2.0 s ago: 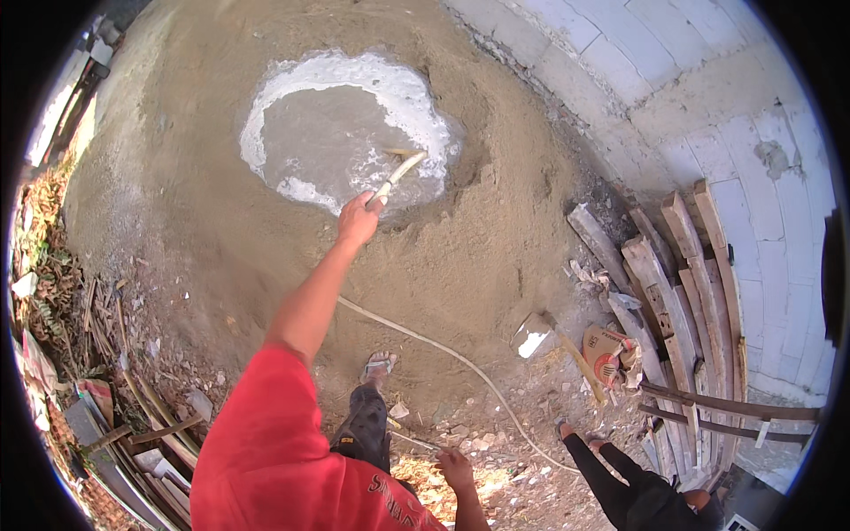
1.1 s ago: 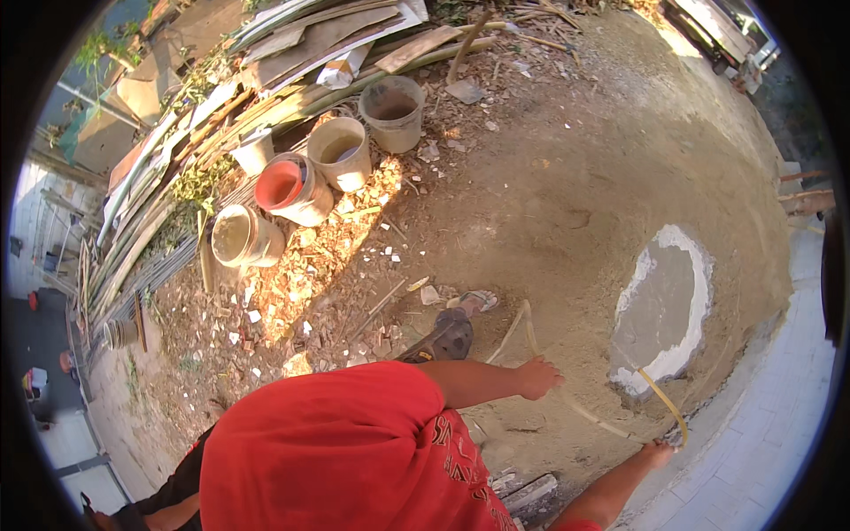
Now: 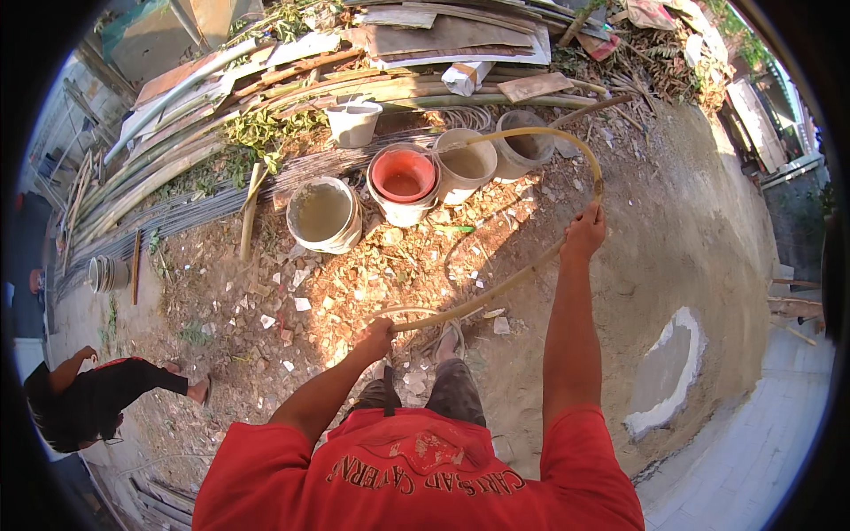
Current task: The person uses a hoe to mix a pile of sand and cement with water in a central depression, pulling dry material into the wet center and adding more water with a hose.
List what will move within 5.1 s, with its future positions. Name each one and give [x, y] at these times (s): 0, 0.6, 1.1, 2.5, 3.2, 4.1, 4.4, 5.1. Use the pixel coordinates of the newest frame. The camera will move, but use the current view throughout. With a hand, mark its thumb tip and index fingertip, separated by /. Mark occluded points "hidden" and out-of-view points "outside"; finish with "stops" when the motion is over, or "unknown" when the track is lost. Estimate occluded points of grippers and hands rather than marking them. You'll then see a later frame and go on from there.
long yellowish water hose: [465, 308] [460, 285] [403, 217] [435, 404] stops
wooden-handled hoe: [515, 488] [515, 488] [515, 488] [515, 488] [515, 488] [505, 479] [517, 470] [550, 468]
left hand: [392, 332]/[391, 330] [433, 259]/[430, 258] [399, 218]/[393, 221] [371, 277]/[366, 272] [508, 288]/[501, 287] [545, 469]/[540, 461] [530, 468]/[530, 459] [580, 448]/[576, 444]
right hand: [593, 202]/[586, 206] [570, 149]/[573, 155] [482, 274]/[483, 271] [346, 380]/[340, 383] [508, 398]/[495, 403] [502, 473]/[493, 473] [513, 462]/[511, 459] [543, 470]/[543, 468]

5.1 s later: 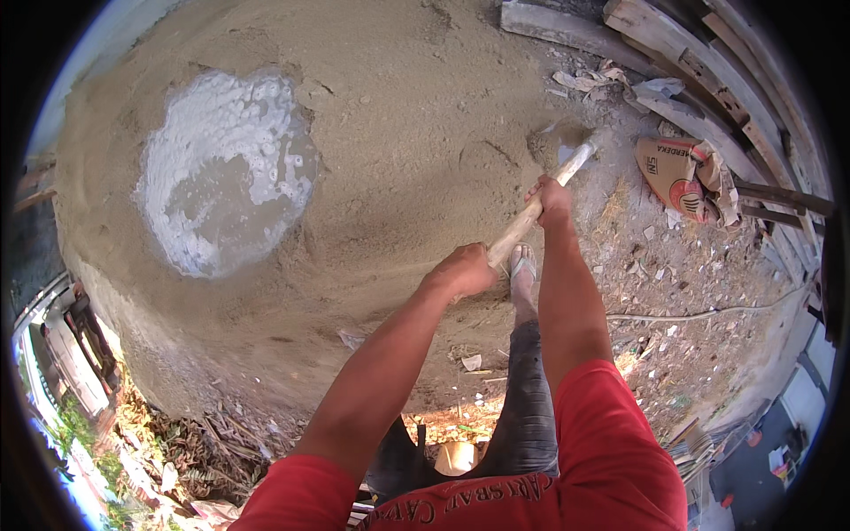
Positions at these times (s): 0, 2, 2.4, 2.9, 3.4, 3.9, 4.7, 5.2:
wooden-handled hoe: [542, 202] [268, 313] [446, 355] [437, 321] [307, 334] [397, 372] [310, 348] [314, 411]
left hand: [489, 275]/[484, 264] [191, 436]/[188, 412] [376, 447]/[374, 429] [392, 384]/[391, 376] [239, 412]/[237, 393] [325, 446]/[326, 428] [248, 409]/[248, 394] [244, 477]/[244, 455]
right hand: [542, 177]/[540, 181] [247, 324]/[249, 328] [427, 358]/[429, 358] [443, 300]/[443, 305] [313, 318]/[312, 321] [384, 370]/[387, 373] [317, 332]/[316, 336] [308, 401]/[308, 404]

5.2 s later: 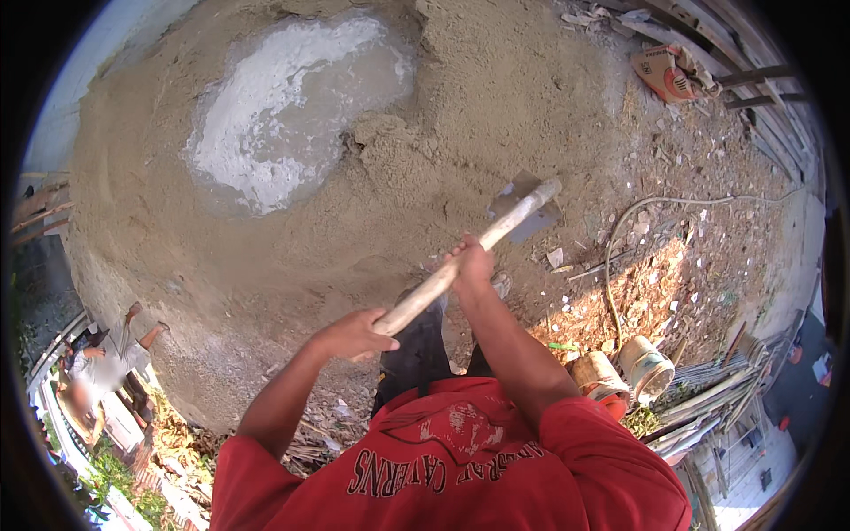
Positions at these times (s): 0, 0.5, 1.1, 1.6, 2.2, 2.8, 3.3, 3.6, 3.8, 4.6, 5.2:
wooden-handled hoe: [471, 252] [662, 284] [658, 83] [654, 40] [624, 25] [526, 18] outside [603, 32] [609, 42] [483, 25] [644, 67]
left hand: [396, 350]/[388, 328] [314, 240]/[300, 241] [463, 385]/[472, 385] [540, 249]/[543, 254] [651, 41]/[637, 48] [541, 26]/[534, 35] [539, 20]/[515, 34] [628, 60]/[617, 65] [619, 65]/[610, 68] [505, 48]/[482, 58] [676, 97]/[663, 99]
right hand: [469, 233]/[469, 238] [652, 259]/[652, 263] [642, 100]/[650, 103] [635, 38]/[645, 45] [610, 25]/[613, 31] [517, 25]/[519, 26] [480, 5]/[486, 10] [592, 36]/[595, 38] [596, 41]/[599, 44] [467, 37]/[470, 41] [625, 63]/[629, 67]

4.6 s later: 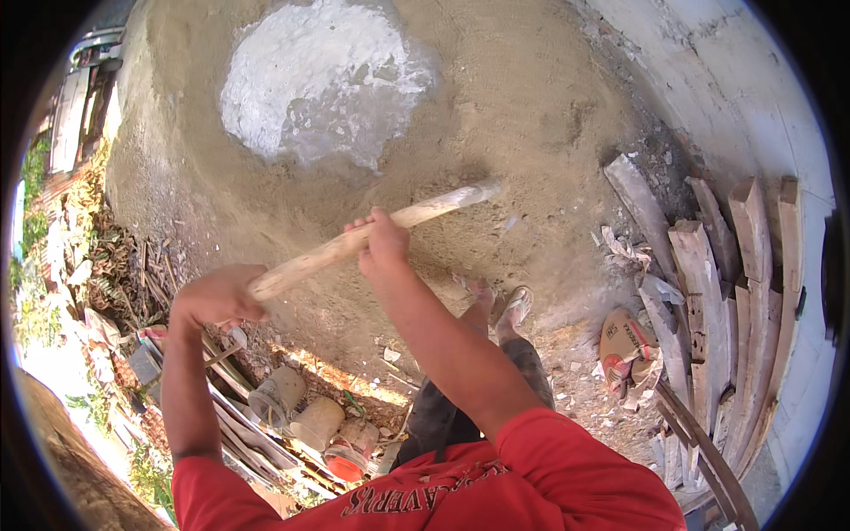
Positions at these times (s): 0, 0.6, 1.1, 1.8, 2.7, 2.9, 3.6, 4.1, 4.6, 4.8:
wooden-handled hoe: [372, 231] [572, 339] [476, 297] [288, 293] [429, 311] [372, 297] [299, 331] [413, 360] [305, 290] [242, 271]
left hand: [272, 321]/[277, 298] [540, 395]/[537, 379] [433, 334]/[432, 324] [213, 373]/[218, 349] [376, 342]/[378, 333] [316, 322]/[318, 311] [224, 371]/[231, 353] [368, 381]/[371, 372] [251, 304]/[261, 285] [183, 288]/[190, 270]
right hand: [377, 211]/[376, 217] [573, 313]/[571, 320] [488, 278]/[487, 281] [298, 264]/[298, 267] [442, 292]/[439, 296] [398, 274]/[396, 276] [304, 312]/[305, 312] [430, 342]/[426, 345] [336, 274]/[335, 274] [273, 255]/[272, 256]

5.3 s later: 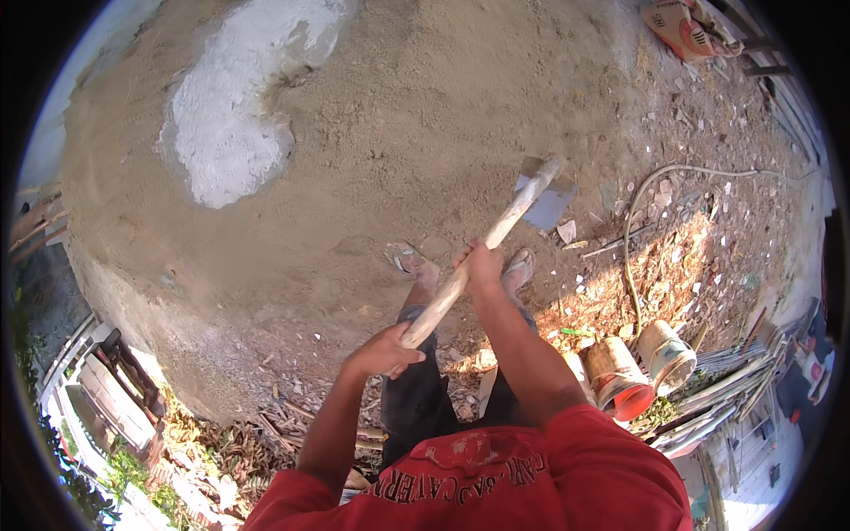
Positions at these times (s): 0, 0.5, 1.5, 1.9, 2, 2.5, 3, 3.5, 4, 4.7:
wooden-handled hoe: [483, 248] [469, 238] [455, 306] [457, 284] [416, 276] [232, 294] [537, 292] [649, 327] [707, 175] hidden
left hand: [423, 359]/[420, 340] [422, 287]/[418, 275] [414, 389]/[411, 373] [416, 337]/[413, 329] [374, 326]/[371, 320] [179, 365]/[180, 344] [367, 410]/[368, 390] [398, 286]/[397, 286] [511, 42]/[507, 57] outside
right hand: [474, 239]/[474, 242] [473, 217]/[473, 220] [455, 282]/[454, 286] [462, 262]/[460, 265] [428, 254]/[426, 256] [260, 254]/[260, 254] [536, 262]/[537, 263] [640, 309]/[638, 313] [694, 237]/[693, 244] outside

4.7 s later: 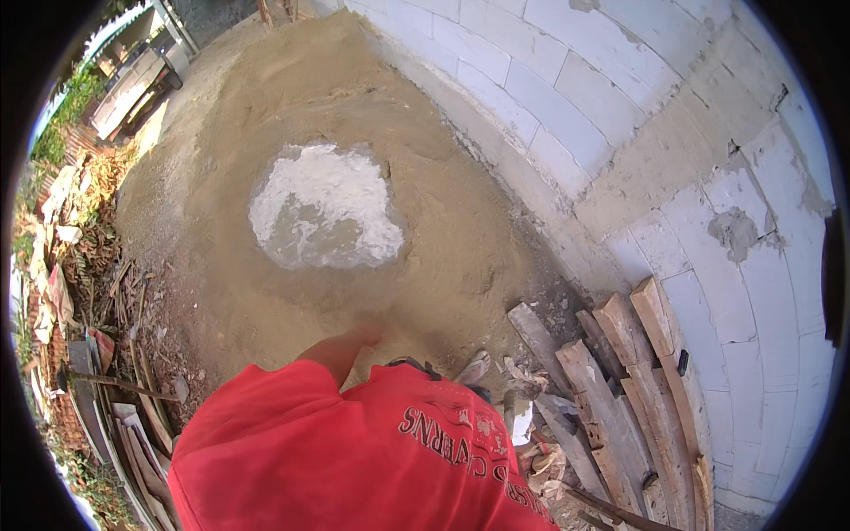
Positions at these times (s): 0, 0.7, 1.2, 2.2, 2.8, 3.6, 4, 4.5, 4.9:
wooden-handled hoe: [521, 422] [566, 319] [551, 228] [478, 108] [438, 64] [394, 48] [344, 60] [344, 74] [353, 68]
left hand: [377, 340]/[373, 341] [434, 326]/[435, 322] [449, 277]/[447, 277] [490, 257]/[491, 262] [434, 201]/[439, 208] [392, 28]/[395, 36] [360, 51]/[360, 56] [355, 67]/[356, 72] [361, 59]/[360, 67]
right hand: [492, 442]/[493, 448] [555, 325]/[556, 328] [555, 239]/[559, 242] [467, 112]/[469, 114] [428, 66]/[430, 66] [383, 52]/[385, 52] [341, 67]/[343, 69] [343, 84]/[346, 84] [351, 77]/[353, 75]

